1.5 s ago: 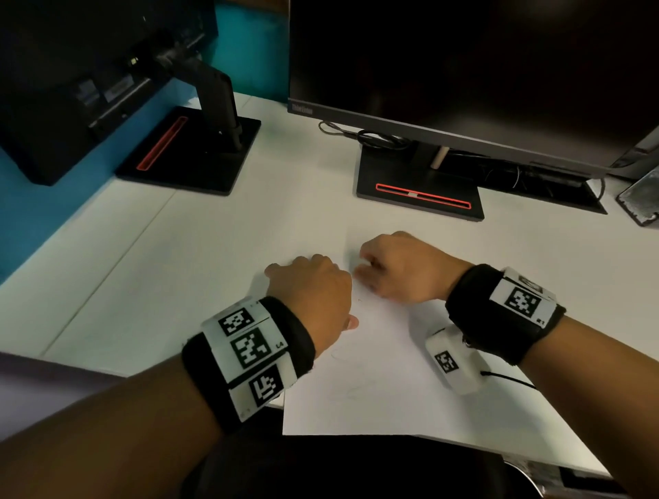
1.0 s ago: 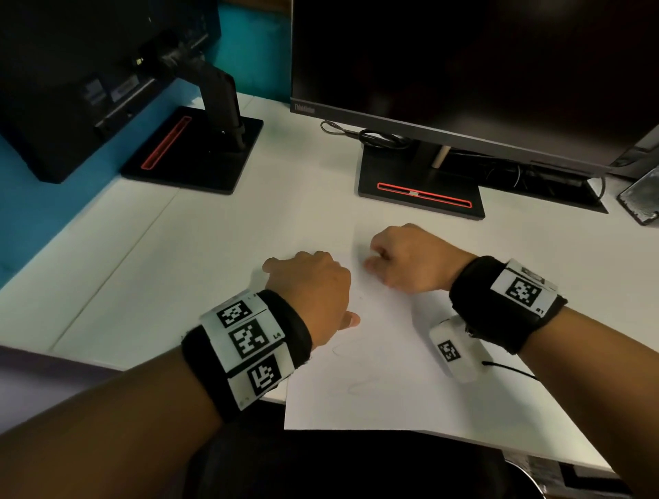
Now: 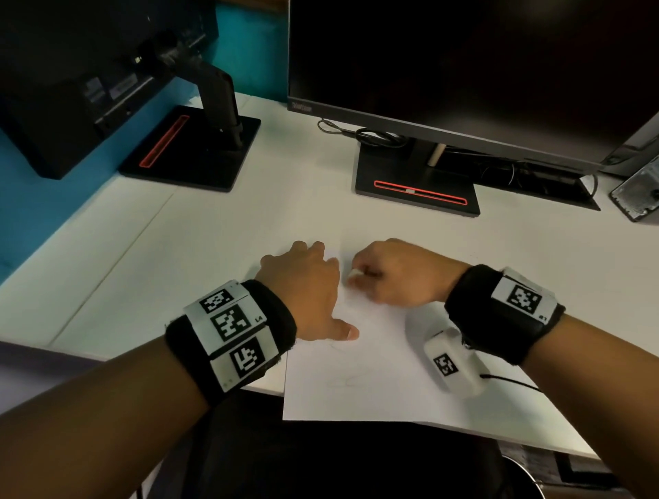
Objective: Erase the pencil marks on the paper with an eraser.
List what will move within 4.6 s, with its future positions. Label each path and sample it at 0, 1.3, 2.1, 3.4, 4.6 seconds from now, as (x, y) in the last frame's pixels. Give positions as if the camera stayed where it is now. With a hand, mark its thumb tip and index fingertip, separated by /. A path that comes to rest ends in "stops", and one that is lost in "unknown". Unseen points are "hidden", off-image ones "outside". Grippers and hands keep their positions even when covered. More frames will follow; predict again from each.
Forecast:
small white eraser: hidden hidden (343, 282) (350, 288) (380, 297)
left hand: (357, 332)/(331, 272) (354, 335)/(323, 256) (353, 334)/(321, 248) (357, 337)/(340, 261) (348, 374)/(354, 277)
right hand: (349, 276)/(375, 288) (346, 267)/(373, 278) (337, 286)/(361, 296) (344, 295)/(362, 307) (374, 301)/(400, 312)

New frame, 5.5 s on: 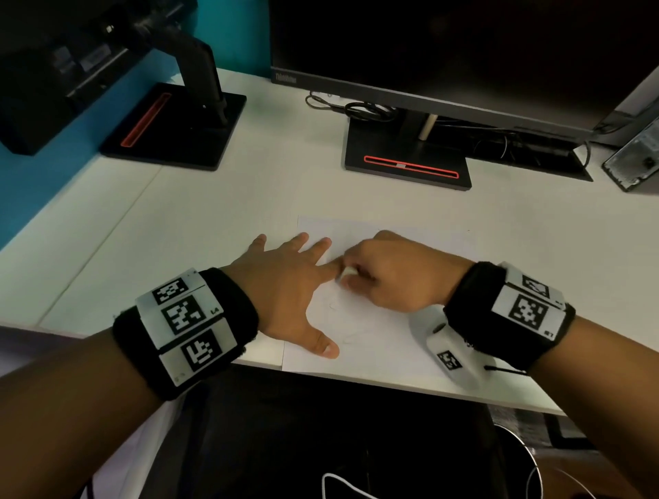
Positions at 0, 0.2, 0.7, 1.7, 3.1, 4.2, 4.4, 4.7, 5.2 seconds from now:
white paper sheet: (376, 312) (377, 312) (389, 247) (387, 242) (387, 282) (389, 279) (392, 262) (390, 265) (386, 255)
small white eraser: (349, 272) (346, 278) (328, 301) (345, 300) (372, 338) (342, 341) (341, 316) (330, 321) (348, 310)
left hand: (338, 351)/(347, 257) (337, 352)/(346, 258) (337, 352)/(342, 259) (336, 351)/(345, 252) (333, 367)/(351, 261) (331, 371)/(351, 261) (329, 372)/(351, 260) (328, 376)/(351, 261) (326, 380)/(351, 261)
right hand: (340, 278)/(352, 288) (337, 280)/(345, 291) (325, 302)/(338, 312) (339, 299)/(367, 309) (364, 337)/(397, 345) (336, 341)/(361, 349) (334, 320)/(358, 327) (323, 325)/(342, 333) (343, 313)/(372, 320)

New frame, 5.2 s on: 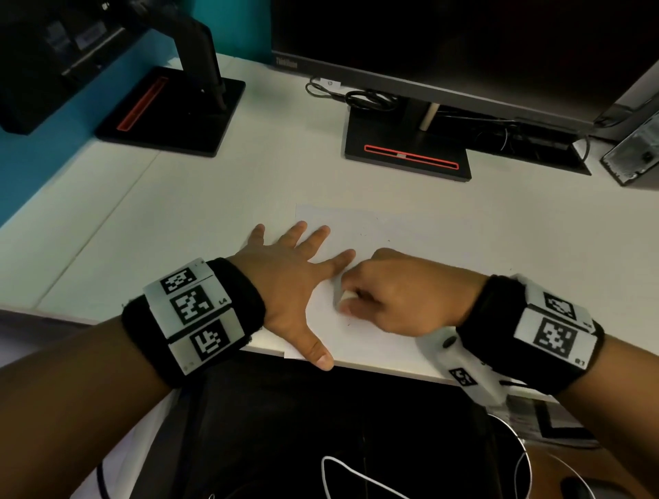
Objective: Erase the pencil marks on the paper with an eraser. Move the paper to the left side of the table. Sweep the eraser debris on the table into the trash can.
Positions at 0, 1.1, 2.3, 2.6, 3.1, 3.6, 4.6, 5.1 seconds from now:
white paper sheet: (386, 243) (398, 273) (407, 252) (424, 205) (473, 175) (442, 136) (197, 227) (197, 201)
small white eraser: (347, 297) (356, 305) (532, 222) (562, 182) (637, 166) (635, 98) (227, 209) (227, 209)
left hand: (324, 366)/(350, 249) (321, 353)/(354, 229) (376, 189)/(388, 182) (410, 134)/(424, 110) (429, 129)/(434, 103) (376, 89)/(377, 69) (151, 230)/(96, 185) unknown
right hand: (342, 300)/(371, 307) (361, 298)/(347, 317) (533, 213)/(538, 238) (571, 180)/(551, 195) (639, 161)/(623, 159) (645, 91)/(627, 100) (293, 174)/(304, 195) unknown

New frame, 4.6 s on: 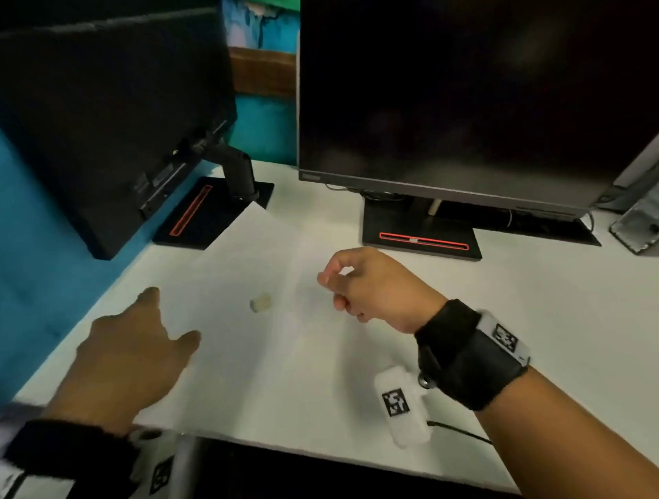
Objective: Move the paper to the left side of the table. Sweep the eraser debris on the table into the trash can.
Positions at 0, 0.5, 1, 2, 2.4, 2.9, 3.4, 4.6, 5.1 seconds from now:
white paper sheet: (232, 314) (290, 267) stops

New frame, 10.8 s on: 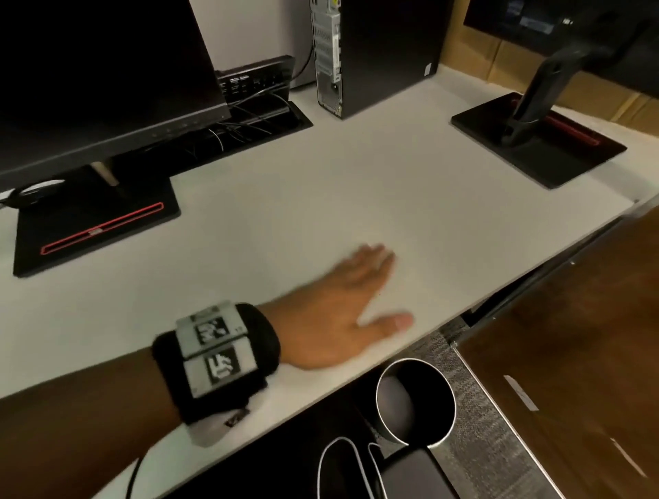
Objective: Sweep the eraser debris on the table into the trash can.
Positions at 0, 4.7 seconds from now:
round metal trash can: (415, 402) (427, 378)

